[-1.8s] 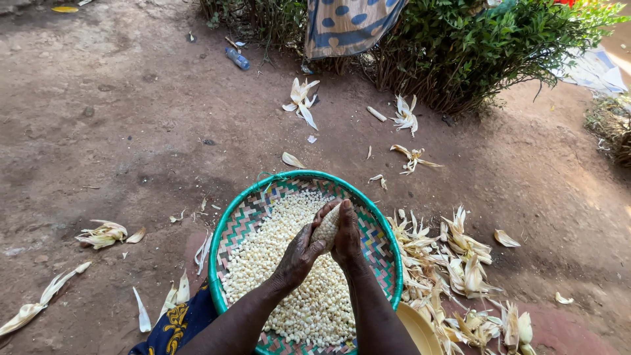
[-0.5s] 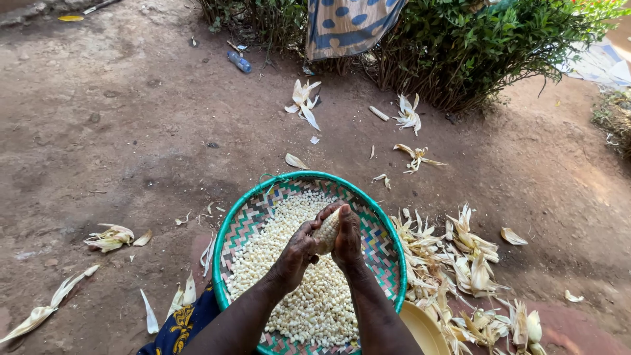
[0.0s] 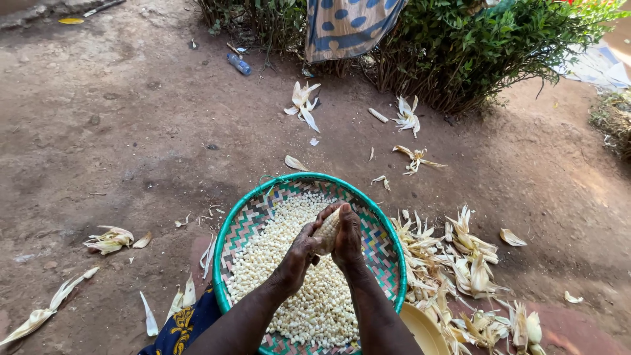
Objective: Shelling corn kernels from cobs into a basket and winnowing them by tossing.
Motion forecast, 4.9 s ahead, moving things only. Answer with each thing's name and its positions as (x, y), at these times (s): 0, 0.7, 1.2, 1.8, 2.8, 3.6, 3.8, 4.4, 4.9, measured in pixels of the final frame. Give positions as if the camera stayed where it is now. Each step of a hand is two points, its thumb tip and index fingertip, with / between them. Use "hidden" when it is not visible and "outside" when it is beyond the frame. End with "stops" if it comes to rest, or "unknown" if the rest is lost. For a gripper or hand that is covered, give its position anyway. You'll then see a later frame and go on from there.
left hand: (316, 245)/(325, 224) (323, 241)/(329, 211) (317, 248)/(329, 213) (326, 241)/(328, 212) (322, 249)/(327, 215) (317, 242)/(324, 224) (316, 241)/(323, 226) (321, 237)/(324, 223) (315, 241)/(319, 226)
right hand: (349, 208)/(328, 215) (337, 208)/(319, 220) (336, 207)/(318, 220) (337, 205)/(320, 216) (343, 205)/(323, 215) (344, 204)/(323, 214) (334, 205)/(317, 217) (352, 202)/(327, 214) (346, 208)/(325, 220)

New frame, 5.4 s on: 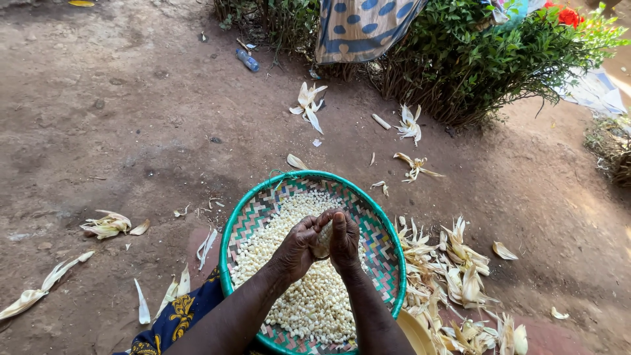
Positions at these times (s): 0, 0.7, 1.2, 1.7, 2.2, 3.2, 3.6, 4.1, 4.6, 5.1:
left hand: (322, 238)/(317, 225) (325, 238)/(332, 221) (329, 237)/(338, 220) (326, 235)/(337, 222) (327, 245)/(335, 217) (324, 233)/(335, 216) (323, 232)/(338, 214) (317, 235)/(329, 220) stops
right hand: (341, 211)/(322, 223) (347, 203)/(323, 214) (345, 203)/(324, 215) (344, 206)/(323, 216) (340, 209)/(320, 218) (333, 214)/(321, 221) (343, 211)/(325, 219) (331, 218)/(317, 225) (356, 209)/(332, 215) (355, 209)/(331, 217)

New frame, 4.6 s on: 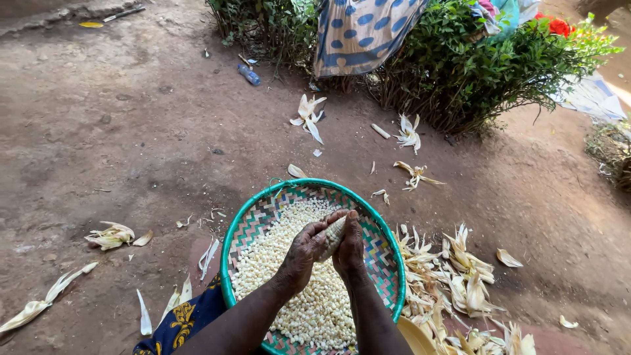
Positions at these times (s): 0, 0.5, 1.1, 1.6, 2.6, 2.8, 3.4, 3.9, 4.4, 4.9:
white corn cob: (332, 236) (328, 236) (323, 238) (325, 243) (322, 242) (325, 240) (330, 238) (330, 225) (354, 218) (360, 219)
left hand: (322, 235)/(330, 227) (325, 241)/(331, 227) (325, 247)/(320, 235) (320, 245)/(322, 231) (325, 240)/(326, 228) (330, 244)/(332, 225) (326, 233)/(331, 222) (303, 228)/(316, 212) (334, 222)/(341, 237) (344, 216)/(348, 223)
right hand: (356, 215)/(334, 221) (356, 215)/(332, 223) (348, 214)/(323, 228) (351, 215)/(326, 229) (342, 215)/(320, 230) (347, 212)/(322, 226) (355, 212)/(335, 219) (343, 218)/(330, 203) (366, 219)/(357, 204) (364, 218)/(361, 208)

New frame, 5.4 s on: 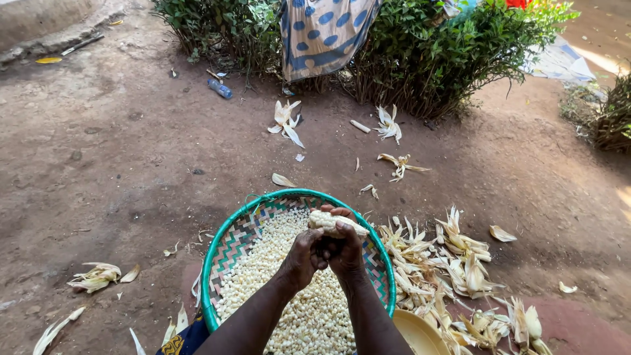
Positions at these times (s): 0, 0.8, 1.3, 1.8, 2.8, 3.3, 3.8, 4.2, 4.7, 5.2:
white corn cob: (335, 224) (331, 225) (330, 227) (326, 230) stops
left hand: (321, 228)/(328, 235) (320, 231)/(327, 235) (318, 242)/(328, 233) (321, 250)/(330, 233) (317, 241)/(327, 231) (316, 236)/(324, 237) (316, 237)/(326, 233) stops
right hand: (340, 221)/(335, 212) (338, 223)/(329, 216) (341, 222)/(328, 219) (335, 225)/(324, 222) (338, 223)/(326, 220) (327, 229)/(319, 225) (349, 237)/(323, 221) (337, 231)/(320, 226) stops

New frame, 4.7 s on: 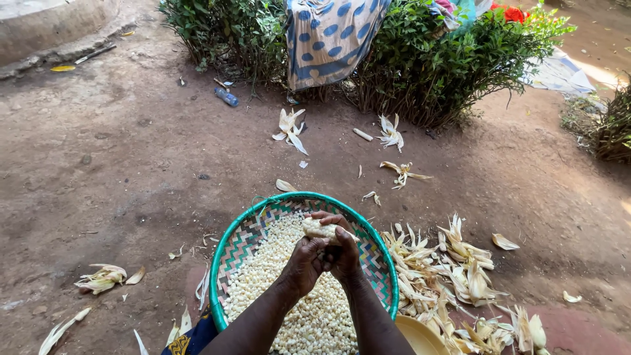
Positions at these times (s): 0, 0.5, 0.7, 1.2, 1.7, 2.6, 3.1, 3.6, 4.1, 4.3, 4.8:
white corn cob: (326, 231) (325, 229) (321, 230) (322, 229) (320, 229) (314, 230) (319, 226) (313, 230) (314, 225) stops
left hand: (322, 241)/(329, 235) (322, 240)/(331, 233) (320, 239)/(327, 235) (321, 248)/(329, 233) (321, 248)/(328, 233) (322, 245)/(327, 238) (324, 238)/(330, 246) (325, 247)/(328, 251) (322, 241)/(328, 251) (322, 243)/(328, 253) (318, 238)/(326, 247)

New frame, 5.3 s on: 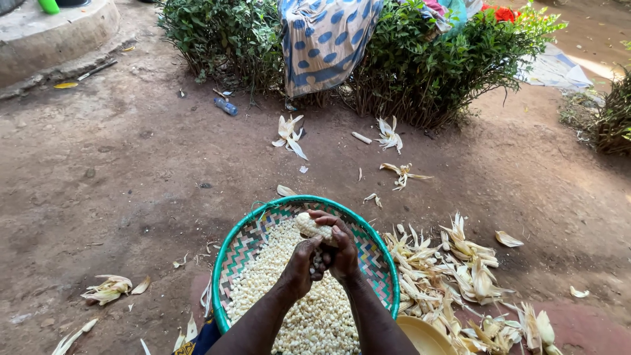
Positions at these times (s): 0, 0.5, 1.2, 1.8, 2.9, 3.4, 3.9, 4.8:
white corn cob: (315, 229) (311, 231) (314, 232) (319, 230) (317, 230) (319, 229) (318, 233) (332, 239)
left hand: (314, 238)/(323, 249) (314, 244)/(320, 255) (315, 246)/(321, 249) (315, 245)/(323, 247) (316, 246)/(317, 251) (312, 234)/(318, 241) (319, 250)/(321, 253) (330, 260)/(328, 261)
right hand: (334, 233)/(317, 225) (327, 236)/(311, 229) (331, 235)/(315, 229) (336, 232)/(320, 224) (337, 229)/(318, 222) (313, 243)/(313, 221) (321, 233)/(311, 219) (348, 233)/(329, 226)

